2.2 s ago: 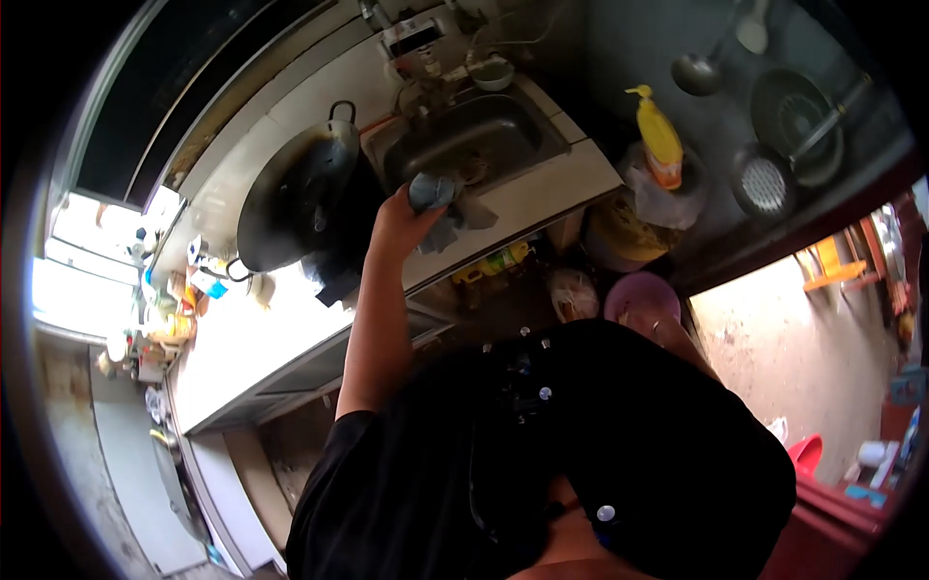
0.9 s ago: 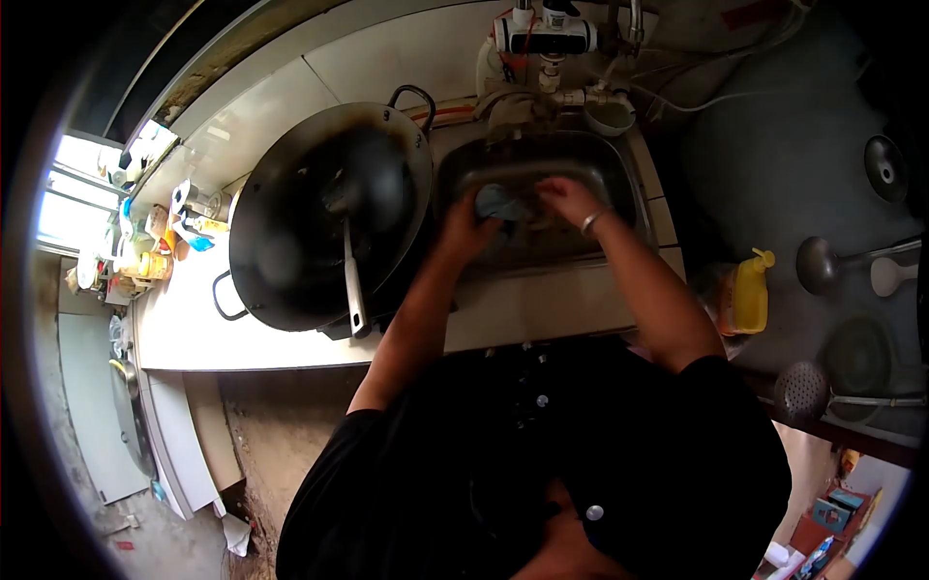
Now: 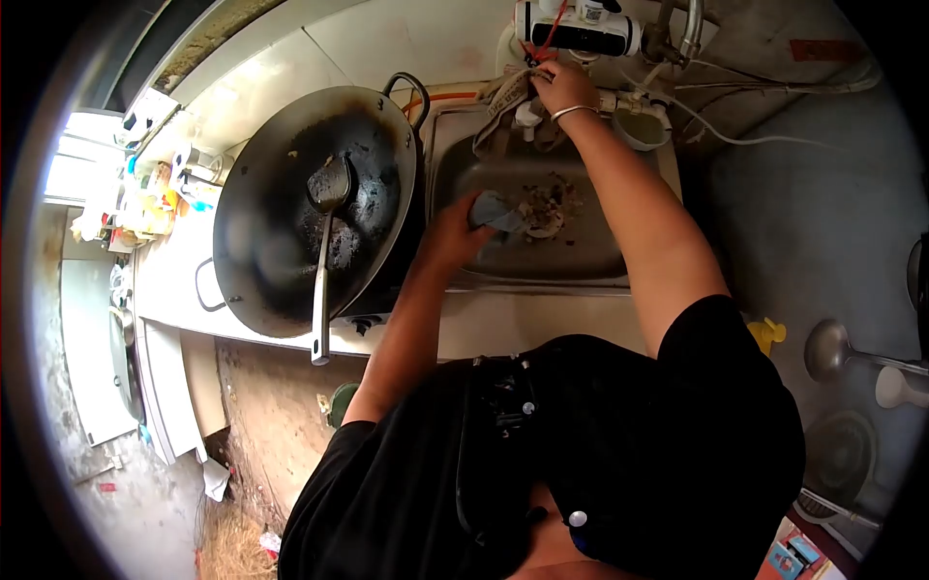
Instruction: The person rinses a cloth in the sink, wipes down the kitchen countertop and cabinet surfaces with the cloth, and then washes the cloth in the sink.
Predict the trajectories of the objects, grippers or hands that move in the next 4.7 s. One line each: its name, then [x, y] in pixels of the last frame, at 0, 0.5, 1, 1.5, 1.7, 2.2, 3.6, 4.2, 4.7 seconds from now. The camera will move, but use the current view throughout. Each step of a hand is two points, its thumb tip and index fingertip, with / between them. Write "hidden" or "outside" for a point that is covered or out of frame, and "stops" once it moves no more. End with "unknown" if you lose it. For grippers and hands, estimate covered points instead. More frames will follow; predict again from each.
grey-blue cloth: [495, 213] [509, 194] [508, 176] [504, 172] [515, 165] [525, 169] [525, 168] [518, 172] [521, 174]
left hand: [492, 228]/[485, 194] [503, 202]/[495, 171] [505, 170]/[492, 151] [500, 174]/[486, 148] [507, 171]/[498, 138] [516, 191]/[508, 158] [528, 159]/[517, 160] [508, 147]/[496, 157] [505, 189]/[500, 175]
right hand: [532, 77]/[540, 71] [519, 99]/[524, 87] [517, 121]/[526, 107] [536, 134]/[522, 126] [528, 185]/[524, 162] [537, 154]/[527, 156] [531, 149]/[514, 153] [522, 148]/[518, 156] [529, 155]/[528, 155]

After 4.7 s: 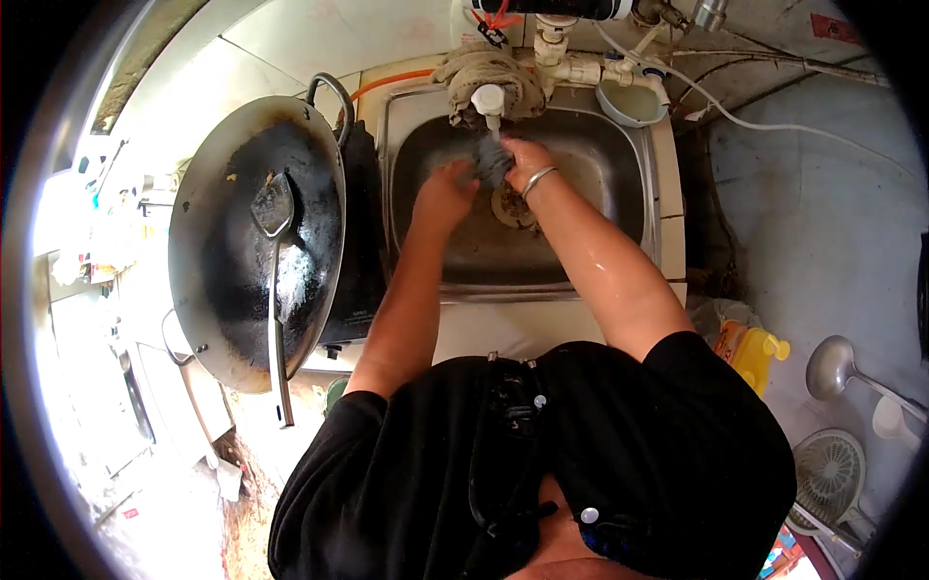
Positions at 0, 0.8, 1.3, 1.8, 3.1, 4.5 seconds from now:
left hand: [471, 183]/[464, 166] [467, 139]/[450, 142] [488, 162]/[476, 142] [491, 162]/[465, 119] [499, 148]/[475, 129] [508, 172]/[472, 122]
right hand: [499, 136]/[498, 136] [514, 145]/[508, 144] [499, 128]/[487, 133] [506, 123]/[488, 126] [492, 130]/[475, 133] [508, 118]/[494, 118]

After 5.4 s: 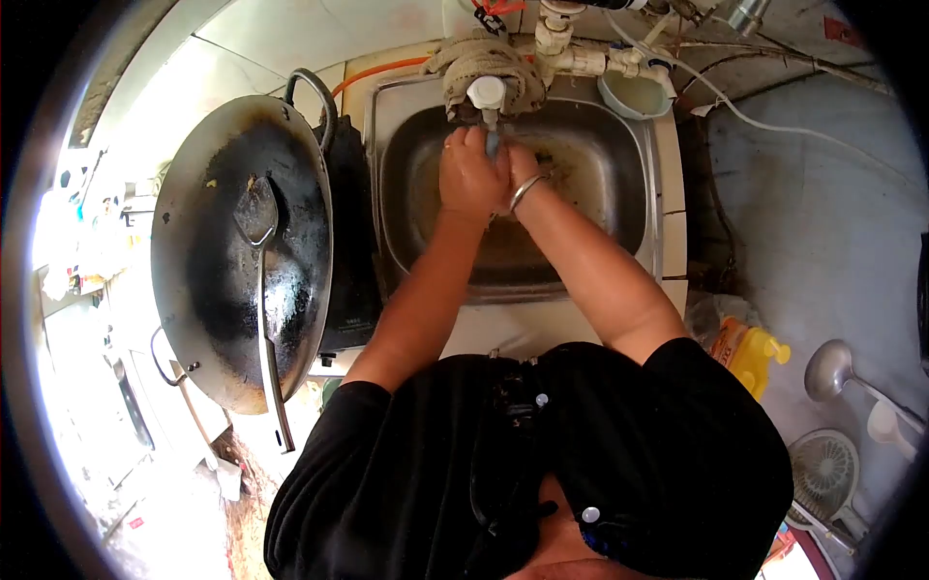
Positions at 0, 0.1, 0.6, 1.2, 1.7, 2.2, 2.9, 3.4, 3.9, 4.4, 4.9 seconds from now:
grey-blue cloth: [492, 146] [488, 143] [494, 151] [497, 149] [485, 140] [484, 136] [468, 156] [459, 249] [424, 304] [428, 304] [434, 277]
left hand: [506, 144]/[488, 139] [499, 137]/[481, 138] [486, 152]/[467, 132] [491, 167]/[486, 138] [489, 140]/[462, 123] [499, 134]/[463, 124] [475, 152]/[453, 146] [454, 262]/[437, 218] [419, 318]/[405, 280] [415, 317]/[410, 279] [423, 295]/[416, 258]
right hand: [489, 133]/[470, 141] [488, 132]/[475, 136] [502, 124]/[505, 119] [507, 120]/[489, 125] [497, 112]/[479, 116] [494, 119]/[494, 130] [479, 132]/[485, 138] [492, 108]/[463, 88] [480, 95]/[481, 62] [475, 101]/[476, 67] [476, 135]/[501, 125]

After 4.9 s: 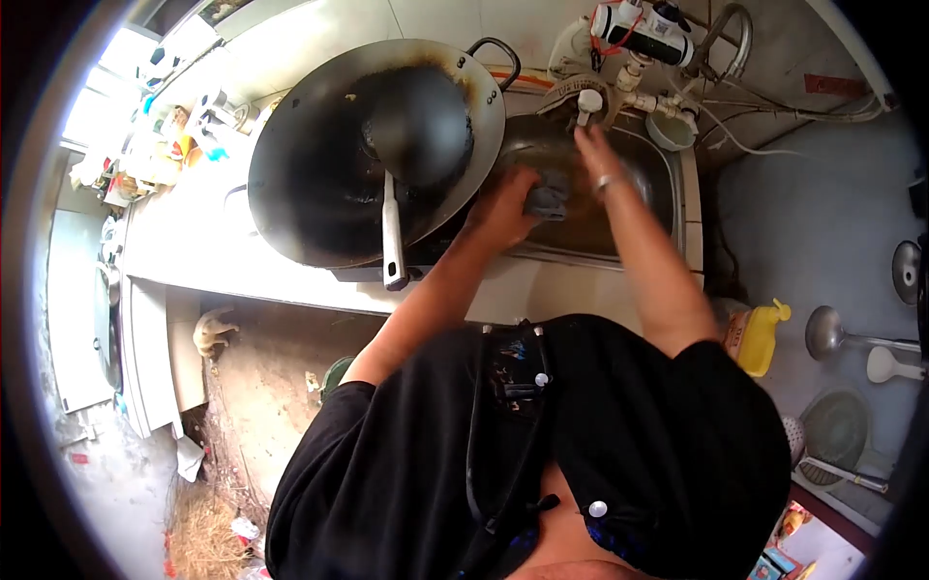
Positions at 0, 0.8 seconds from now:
grey-blue cloth: [546, 199] [567, 179]
left hand: [530, 215]/[538, 180] [583, 169]/[571, 171]
right hand: [576, 127]/[585, 131] [567, 164]/[549, 160]

